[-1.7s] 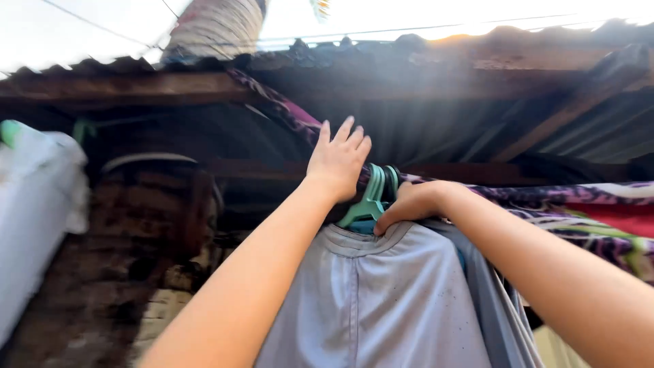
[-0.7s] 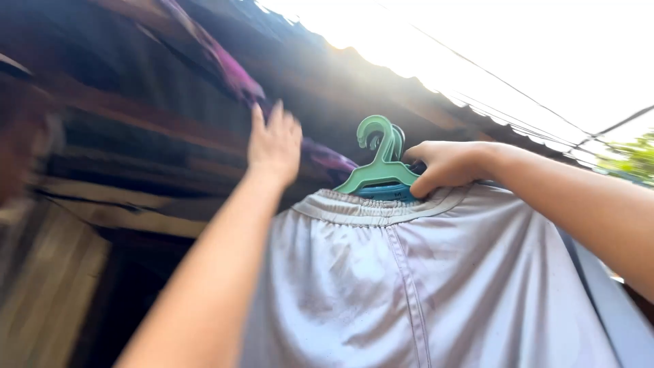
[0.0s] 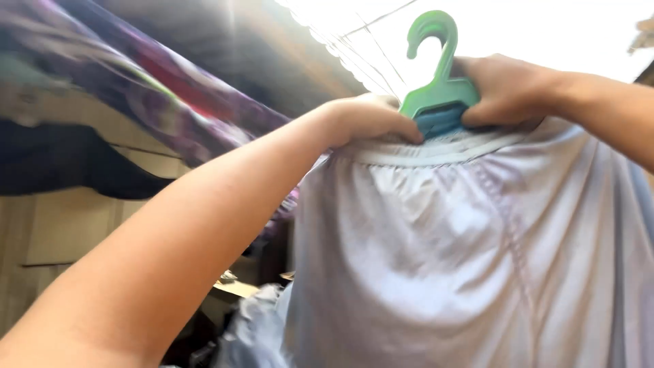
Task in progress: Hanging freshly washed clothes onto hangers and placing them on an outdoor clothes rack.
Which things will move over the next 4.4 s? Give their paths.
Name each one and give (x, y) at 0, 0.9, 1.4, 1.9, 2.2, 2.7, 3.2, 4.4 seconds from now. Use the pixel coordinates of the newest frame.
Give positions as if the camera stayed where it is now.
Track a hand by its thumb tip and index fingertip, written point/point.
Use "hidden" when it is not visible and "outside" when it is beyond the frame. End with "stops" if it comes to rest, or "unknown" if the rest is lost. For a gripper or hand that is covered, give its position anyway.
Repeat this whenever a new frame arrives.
bunch of shorts on green hangers: (465, 230) (585, 210) (558, 224) (493, 220) (420, 209) (348, 169) (292, 147) (352, 145)
left hand: (423, 128)/(405, 118) (442, 119)/(416, 120) (418, 121)/(397, 116) (360, 131)/(343, 127) (302, 146)/(289, 138) (315, 130)/(289, 126) (288, 100)/(255, 82) (352, 165)/(335, 161)
right hand: (470, 114)/(452, 78) (595, 111)/(586, 78) (559, 137)/(545, 113) (491, 146)/(478, 124) (431, 161)/(417, 145) (372, 128)/(363, 120) (320, 103)/(316, 101) (333, 144)/(331, 127)

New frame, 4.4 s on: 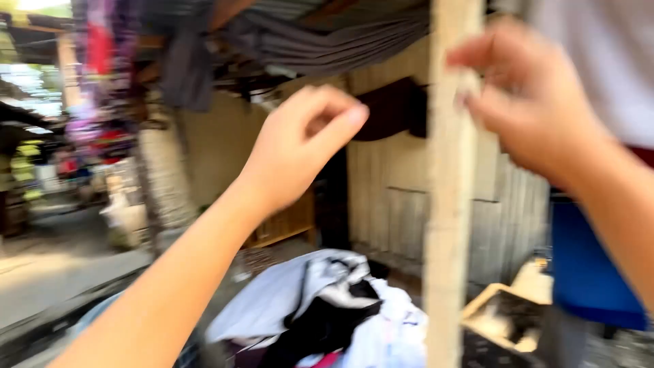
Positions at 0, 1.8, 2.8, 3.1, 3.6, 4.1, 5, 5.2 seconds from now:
white shorts with black waistband: hidden outside outside outside (203, 336) (244, 339) (219, 360) (219, 355)

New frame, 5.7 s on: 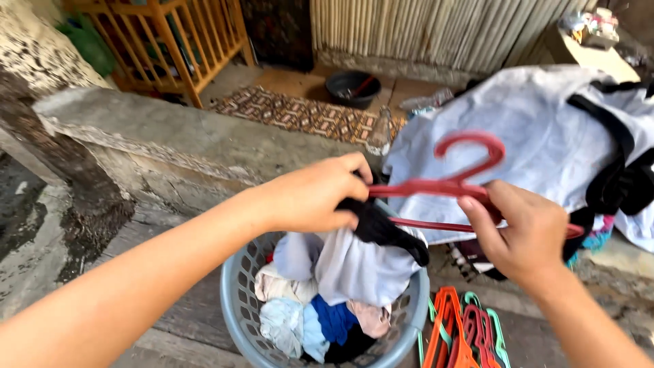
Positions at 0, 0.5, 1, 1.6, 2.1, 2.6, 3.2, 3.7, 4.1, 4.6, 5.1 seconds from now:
white shorts with black waistband: (358, 256) (338, 222) (413, 196) outside hidden outside outside outside outside outside outside
red plastic hanger: (460, 199) (417, 57) (434, 8) hidden hidden hidden hidden hidden hidden hidden hidden
left hand: (351, 227)/(356, 205) (322, 120)/(298, 107) (289, 156)/(233, 95) unknown
right hand: (470, 197)/(492, 205) (410, 197)/(407, 199) outside/(612, 7) unknown

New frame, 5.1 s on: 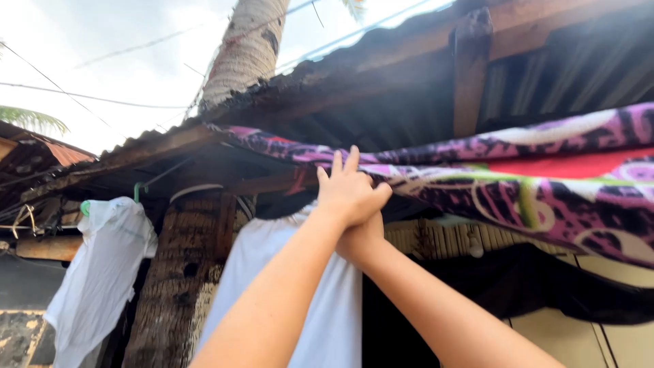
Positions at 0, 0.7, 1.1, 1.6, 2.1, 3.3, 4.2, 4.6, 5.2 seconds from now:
white shorts with black waistband: (307, 296) (451, 137) stops
left hand: (385, 189)/(369, 190) outside/(558, 347) outside unknown
right hand: (326, 213)/(330, 185) outside unknown

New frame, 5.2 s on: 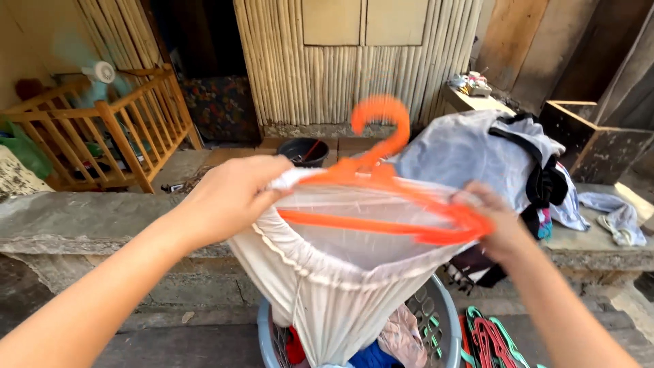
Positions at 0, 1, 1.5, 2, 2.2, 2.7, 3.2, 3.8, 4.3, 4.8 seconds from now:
cream shorts: (337, 276) (254, 132) (179, 74) outside outside outside outside hidden hidden hidden
orange plastic hanger: (373, 194) (229, 74) (105, 57) outside outside outside outside hidden hidden hidden
light blue garment: outside outside outside outside outside outside outside outside outside (364, 364)
left hand: (286, 189)/(292, 176) (42, 52)/(64, 54) outside outside outside outside outside (189, 114)/(183, 53) (362, 284)/(361, 276) (350, 286)/(348, 284)
right hand: (453, 201)/(450, 195) (357, 87)/(339, 45) (227, 56)/(198, 31) outside outside outside outside (204, 125)/(227, 55) (378, 337)/(367, 327) (368, 331)/(365, 320)

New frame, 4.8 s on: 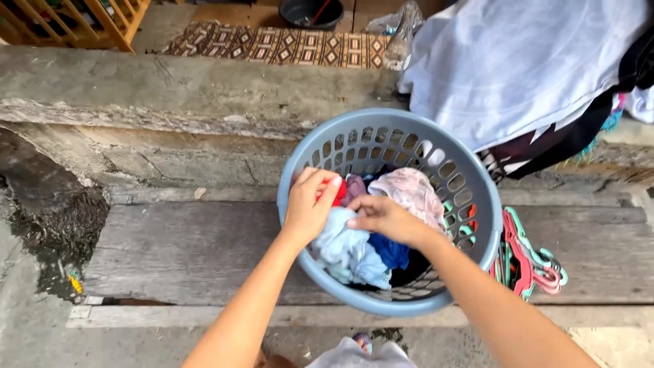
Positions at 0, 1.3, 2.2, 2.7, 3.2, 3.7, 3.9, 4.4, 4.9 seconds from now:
light blue garment: (347, 248) (365, 254) stops
royal blue garment: (389, 250) (381, 215) (402, 158) stops
black garment: (412, 268) (412, 268) (402, 231) (441, 183) (402, 212) (437, 211) (441, 211) (439, 207) (442, 223)
red plastic hanger: (523, 261) (523, 261) (523, 261) (523, 261) (523, 261) (506, 243) (504, 244) (502, 261) (469, 258)
left hand: (339, 183)/(337, 181) (322, 181)/(325, 176) (334, 192)/(328, 184) (401, 191)/(387, 172) (459, 170)/(443, 162) (517, 228)/(503, 200) (517, 231)/(505, 198) (460, 210)/(463, 197) (469, 219)/(472, 206)
right hand: (354, 223)/(352, 213) (383, 200)/(387, 186) (415, 190)/(410, 191) (527, 101)/(519, 91) (522, 166)/(509, 155) (494, 274)/(500, 274) (500, 280)/(515, 275) (500, 278)/(526, 288) (468, 275)/(494, 276)

